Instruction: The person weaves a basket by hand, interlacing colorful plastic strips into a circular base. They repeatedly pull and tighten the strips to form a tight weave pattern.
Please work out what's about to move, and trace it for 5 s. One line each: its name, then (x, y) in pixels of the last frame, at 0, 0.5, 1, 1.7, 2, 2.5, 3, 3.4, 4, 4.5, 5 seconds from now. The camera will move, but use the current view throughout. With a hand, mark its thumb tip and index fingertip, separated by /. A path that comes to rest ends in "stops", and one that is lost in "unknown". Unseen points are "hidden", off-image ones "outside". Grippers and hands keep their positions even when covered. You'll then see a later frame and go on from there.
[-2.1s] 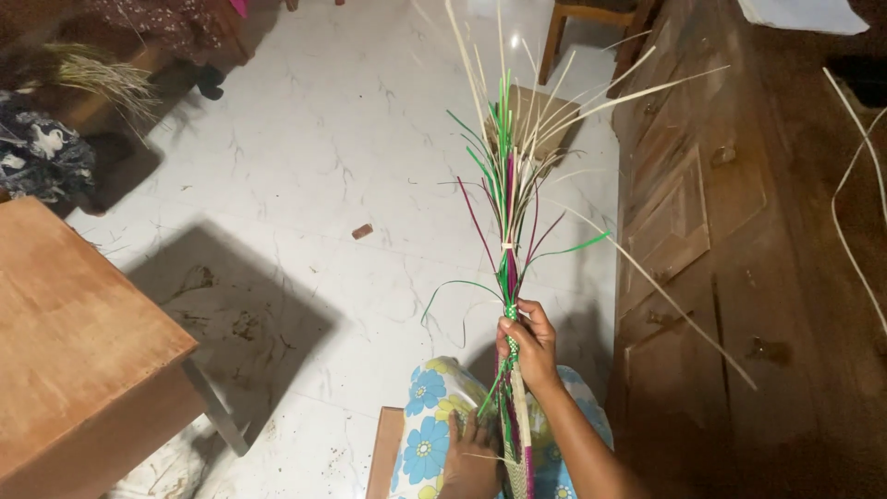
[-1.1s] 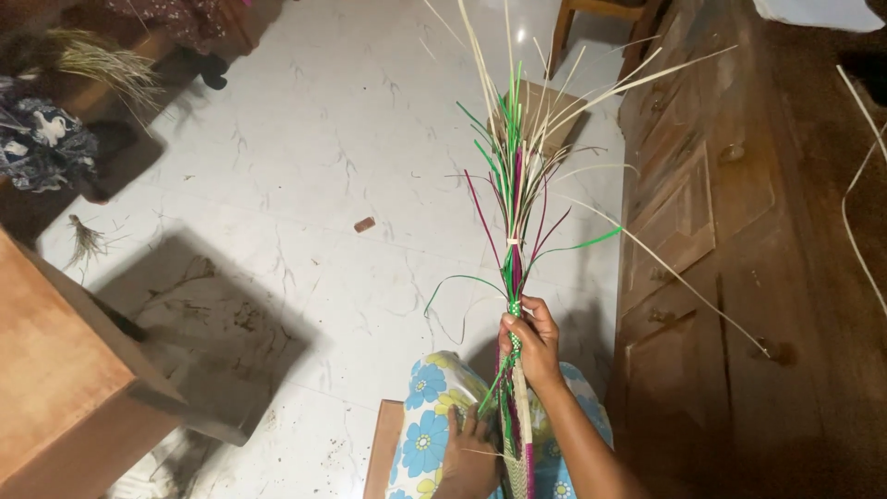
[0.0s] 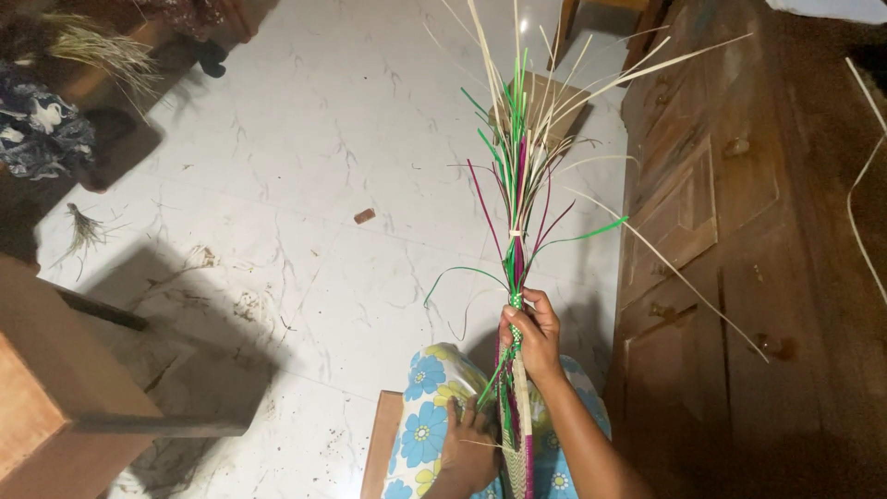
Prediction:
left hand: (506, 459)/(497, 423) (507, 458)/(499, 421) (507, 459)/(499, 420) (507, 459)/(497, 422) (505, 460)/(497, 423) (506, 460)/(497, 425) (507, 460)/(497, 425) (507, 462)/(497, 426) (483, 415)/(489, 414) (481, 306)/(486, 296) (507, 289)/(509, 277)

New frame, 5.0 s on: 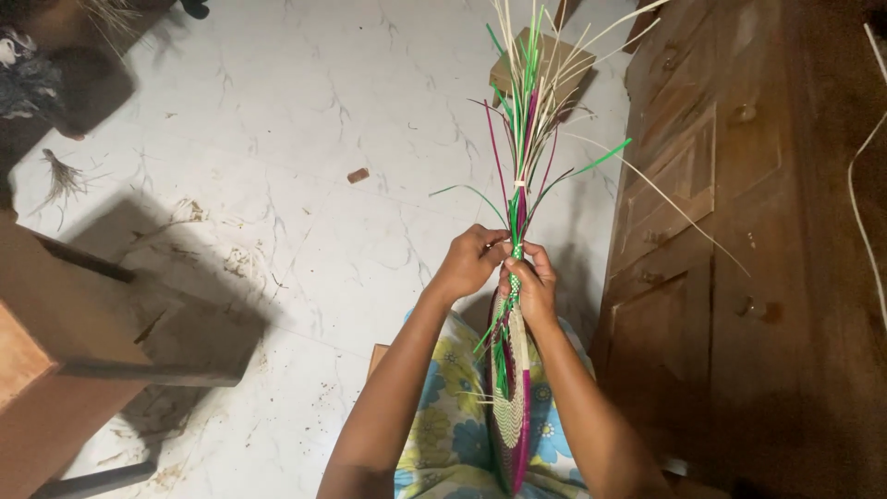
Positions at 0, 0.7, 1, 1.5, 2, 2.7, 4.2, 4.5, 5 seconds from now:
woven circular basket piece with green, purple and cream strips: (517, 251) (502, 256) (499, 261) (509, 260) (503, 262) (506, 262) (499, 254) (498, 256) (499, 268)
left hand: (504, 245)/(506, 234) (498, 245)/(500, 244) (490, 247)/(497, 249) (515, 253)/(510, 255) (501, 260)/(499, 261) (511, 254)/(505, 251) (503, 236)/(492, 242) (508, 234)/(489, 243) (506, 254)/(500, 253)
right hand: (507, 257)/(513, 245) (489, 267)/(506, 245) (575, 253)/(497, 239) (545, 235)/(483, 241) (468, 281)/(483, 269) (533, 267)/(544, 211) (481, 267)/(490, 275) (487, 270)/(506, 272) (485, 224)/(503, 187)

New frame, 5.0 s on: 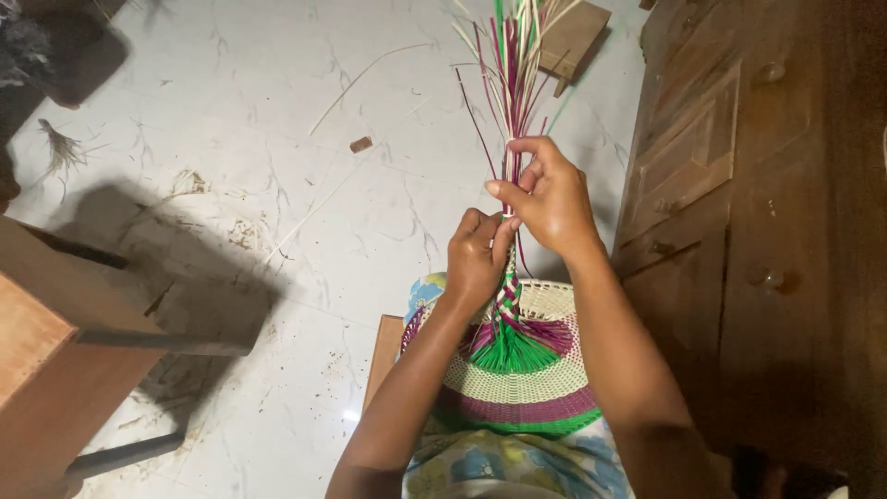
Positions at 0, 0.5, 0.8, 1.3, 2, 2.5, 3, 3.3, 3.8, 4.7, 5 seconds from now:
woven circular basket piece with green, purple and cream strips: (507, 236) (501, 234) (503, 237) (502, 236) (504, 238) (509, 244) (518, 252) (528, 262) (529, 266) (512, 254) (515, 242)
left hand: (515, 221)/(509, 220) (485, 217)/(497, 235) (503, 215)/(504, 224) (498, 214)/(501, 230) (518, 225)/(502, 221) (519, 225)/(506, 227) (536, 241)/(513, 237) (546, 248)/(524, 250) (551, 256)/(525, 258) (529, 241)/(494, 251) (533, 230)/(495, 233)
right hand: (493, 190)/(512, 151) (489, 242)/(491, 235) (494, 329)/(491, 322) (506, 229)/(511, 224) (543, 180)/(537, 174) (535, 328)/(531, 328) (556, 254)/(557, 256) (567, 265)/(563, 254) (558, 276)/(555, 274) (471, 305)/(476, 288) (490, 255)/(491, 260)

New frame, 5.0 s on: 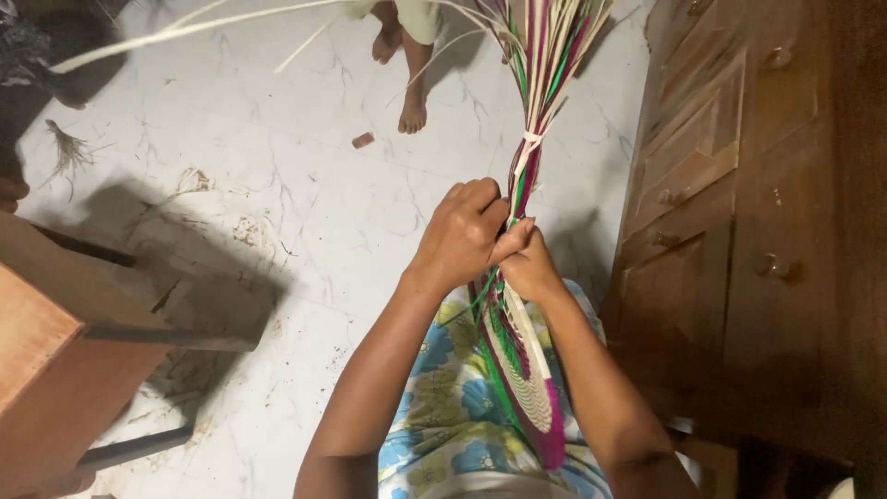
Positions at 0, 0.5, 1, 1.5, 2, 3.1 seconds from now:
woven circular basket piece with green, purple and cream strips: (514, 236) (511, 226) (497, 229) (504, 235) (498, 237) (490, 243)
left hand: (531, 222)/(493, 225) (516, 229)/(502, 206) (509, 233)/(492, 225) (489, 294)/(490, 298) (486, 250)/(492, 233) (575, 422)/(578, 437)
right hand: (491, 249)/(492, 254) (501, 220)/(499, 228) (497, 263)/(488, 229) (488, 241)/(523, 235) (513, 222)/(510, 228) (504, 227)/(502, 239)

